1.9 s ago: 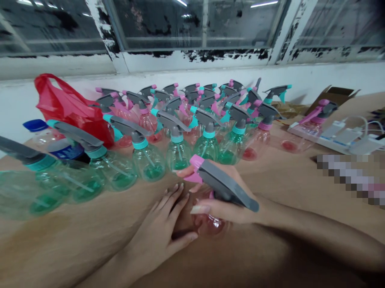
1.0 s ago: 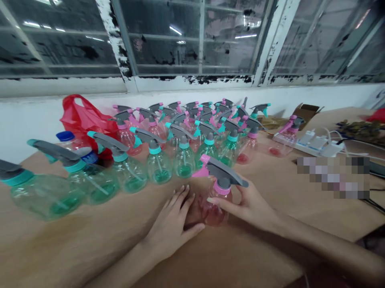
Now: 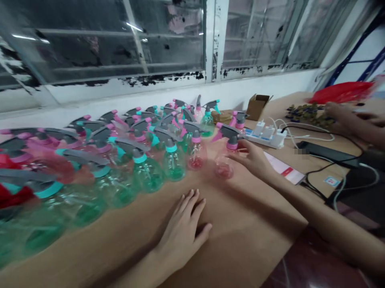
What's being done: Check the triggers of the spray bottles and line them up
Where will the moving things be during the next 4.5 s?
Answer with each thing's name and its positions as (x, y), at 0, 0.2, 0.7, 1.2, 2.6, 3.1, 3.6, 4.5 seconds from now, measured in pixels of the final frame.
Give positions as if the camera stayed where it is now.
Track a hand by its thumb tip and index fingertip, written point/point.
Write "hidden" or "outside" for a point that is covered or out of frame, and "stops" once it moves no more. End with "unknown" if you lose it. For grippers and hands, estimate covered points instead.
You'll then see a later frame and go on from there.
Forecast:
pink spray bottle: (227, 158) (223, 150) (215, 144) (218, 148) stops
pink spray bottle: (238, 126) (238, 126) (238, 126) (238, 126) (138, 264) hidden hidden outside
left hand: (207, 225)/(206, 203) (216, 214)/(214, 194) (216, 208)/(219, 190) (216, 207)/(219, 189) (181, 255)/(168, 217) outside/(124, 274) unknown
right hand: (227, 155)/(231, 148) (220, 146)/(225, 140) (213, 139)/(217, 133) (229, 138)/(231, 140) (154, 231)/(162, 210) outside (76, 269)/(58, 250) (83, 237)/(95, 240)

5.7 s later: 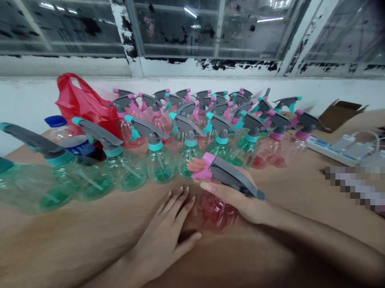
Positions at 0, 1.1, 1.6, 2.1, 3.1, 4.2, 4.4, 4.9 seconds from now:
right hand: (204, 188)/(194, 168) (205, 183)/(201, 181) (206, 184)/(198, 175) (205, 185)/(197, 174) (205, 183)/(215, 187) (207, 185)/(200, 176) (207, 186)/(200, 176) (207, 184)/(207, 183)

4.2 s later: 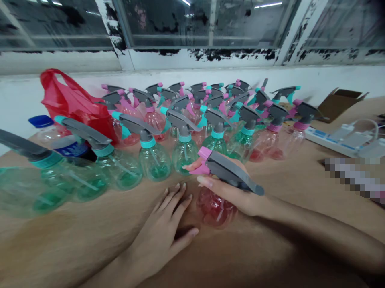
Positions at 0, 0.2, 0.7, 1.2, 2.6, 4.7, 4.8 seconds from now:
pink spray bottle: (218, 198) (218, 198) (220, 198) (220, 197) (219, 197) (224, 201) (231, 206)
left hand: (194, 229)/(191, 198) (195, 228)/(192, 197) (195, 229)/(192, 198) (194, 228)/(191, 198) (195, 229)/(192, 197) (194, 221)/(192, 196) (194, 218)/(195, 196)
right hand: (200, 182)/(193, 173) (200, 184)/(194, 173) (200, 181)/(201, 180) (199, 181)/(193, 173) (200, 182)/(193, 173) (214, 211)/(211, 180) (223, 220)/(217, 187)

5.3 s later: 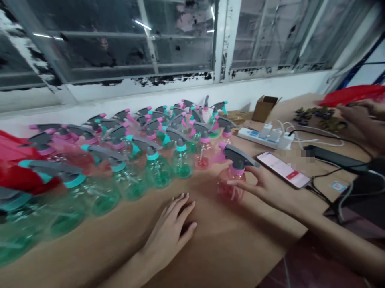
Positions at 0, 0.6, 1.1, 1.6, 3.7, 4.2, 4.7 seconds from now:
pink spray bottle: (233, 179) (248, 143) (242, 139) (242, 143) stops
green spray bottle: hidden hidden hidden hidden outside (90, 280) (104, 240)
left hand: (193, 223)/(195, 206) (228, 197)/(228, 182) (226, 198)/(229, 180) (218, 202)/(222, 187) outside (163, 266)/(142, 219) (150, 253)/(144, 215)
right hand: (232, 182)/(232, 173) (248, 140)/(249, 137) (241, 135)/(240, 132) (240, 167)/(242, 155) outside (94, 240)/(97, 219) (123, 211)/(113, 204)

